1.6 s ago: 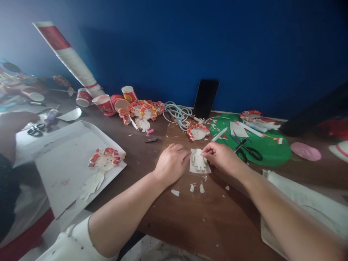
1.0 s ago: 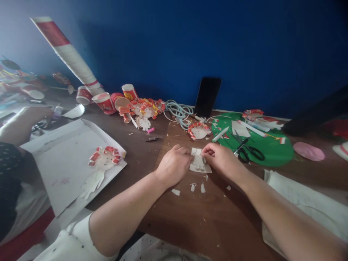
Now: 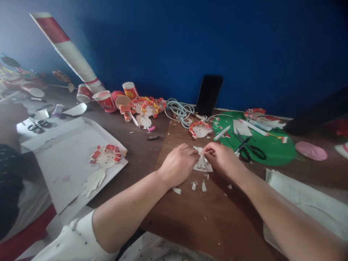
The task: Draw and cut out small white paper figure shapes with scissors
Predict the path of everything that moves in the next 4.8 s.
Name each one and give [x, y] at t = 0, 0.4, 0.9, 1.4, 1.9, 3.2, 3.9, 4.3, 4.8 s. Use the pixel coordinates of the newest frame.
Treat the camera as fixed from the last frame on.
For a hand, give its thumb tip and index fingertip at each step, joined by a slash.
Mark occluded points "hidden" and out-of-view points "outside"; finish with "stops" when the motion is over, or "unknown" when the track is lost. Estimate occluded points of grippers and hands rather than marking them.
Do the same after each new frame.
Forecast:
black and silver pen: hidden hidden hidden hidden hidden [240, 150] [256, 136] [230, 153] [236, 155]
right hand: [204, 153]/[204, 154] [203, 153]/[204, 154] [203, 153]/[204, 154] [204, 153]/[205, 153] [204, 153]/[204, 154] [248, 150]/[239, 146] [237, 136]/[237, 133] [219, 150]/[214, 147] [220, 154]/[218, 151]

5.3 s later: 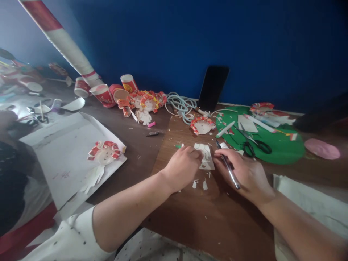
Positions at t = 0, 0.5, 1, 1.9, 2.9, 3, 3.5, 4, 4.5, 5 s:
black and silver pen: [228, 167] [224, 188] [220, 189] [229, 183] [232, 178] [232, 178] [232, 178] [245, 173] [240, 167] [237, 169]
right hand: [218, 161]/[216, 153] [215, 178]/[209, 174] [215, 178]/[206, 170] [218, 168]/[217, 165] [219, 167]/[218, 163] [219, 167]/[218, 163] [219, 167]/[218, 162] [230, 159]/[223, 148] [220, 157]/[220, 151] [217, 160]/[216, 156]

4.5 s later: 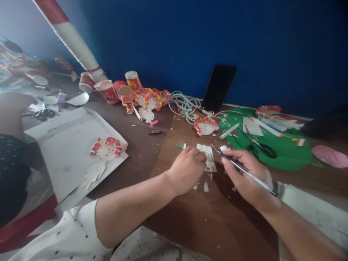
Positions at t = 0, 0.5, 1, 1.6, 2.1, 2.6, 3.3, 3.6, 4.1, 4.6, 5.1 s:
black and silver pen: [244, 170] [241, 172] [241, 175] [241, 167] [236, 164] [236, 164] [235, 163] [235, 166] [237, 170] [240, 171] [237, 166]
right hand: [223, 159]/[224, 153] [220, 162]/[219, 158] [221, 163]/[220, 158] [219, 159]/[218, 158] [215, 158]/[215, 156] [214, 159]/[214, 157] [215, 159]/[215, 160] [215, 161]/[216, 162] [215, 163]/[217, 165] [217, 163]/[218, 163] [215, 159]/[215, 157]

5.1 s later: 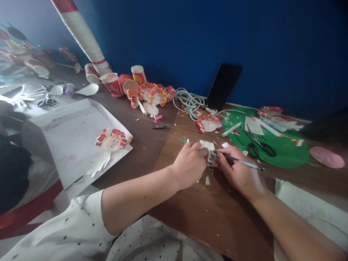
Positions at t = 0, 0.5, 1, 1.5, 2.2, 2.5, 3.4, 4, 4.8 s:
black and silver pen: [239, 161] [238, 160] [239, 165] [240, 166] [241, 166] [239, 164] [236, 161] [239, 163] [262, 161]
right hand: [218, 154]/[217, 153] [217, 154]/[217, 155] [218, 157]/[219, 160] [218, 159]/[219, 161] [219, 158]/[219, 159] [218, 157]/[218, 158] [216, 154]/[216, 153] [218, 157]/[219, 159] [241, 148]/[239, 140]

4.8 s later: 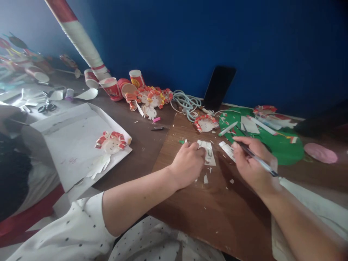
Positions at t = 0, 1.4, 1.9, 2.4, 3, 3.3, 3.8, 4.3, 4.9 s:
white paper figure template: [208, 154] [176, 129] stops
small white paper sheet: [209, 153] [209, 153] [204, 150] [210, 142] [213, 141] [209, 122] [235, 85] [243, 110] [241, 110]
black and silver pen: [256, 158] hidden hidden hidden hidden [249, 152] stops
left hand: [204, 161]/[200, 160] [178, 138]/[177, 140] [194, 149]/[189, 152] [198, 144]/[193, 148] [199, 144]/[196, 146] [192, 130]/[189, 133] [215, 100]/[214, 101] [217, 117]/[217, 115] [218, 119]/[219, 117]
right hand: [236, 146]/[234, 138] [219, 155]/[217, 145] [213, 156]/[212, 145] [217, 150]/[216, 145] [218, 149]/[217, 147] [257, 132]/[251, 128] [260, 124]/[258, 125] [281, 155]/[278, 153] [260, 149]/[263, 149]

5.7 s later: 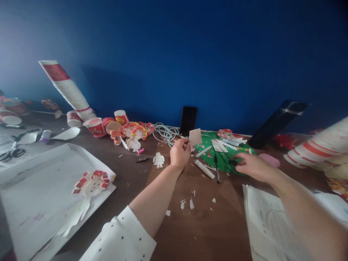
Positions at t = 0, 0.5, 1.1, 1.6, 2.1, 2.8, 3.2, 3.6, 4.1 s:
small white paper sheet: [195, 137] [189, 134] [188, 132] [188, 129] [188, 129] [186, 131] stops
black scissors: [234, 161] [206, 142] [202, 144] [199, 146] [199, 145] [198, 146] stops
left hand: [188, 143]/[189, 141] [184, 140]/[184, 140] [187, 138]/[184, 137] [186, 135]/[183, 136] [186, 134]/[185, 137] [189, 137]/[187, 139] stops
right hand: [235, 166]/[231, 160] [203, 141]/[202, 137] [199, 148]/[199, 141] [195, 149]/[195, 146] [196, 148]/[194, 146] [195, 149]/[192, 146] stops

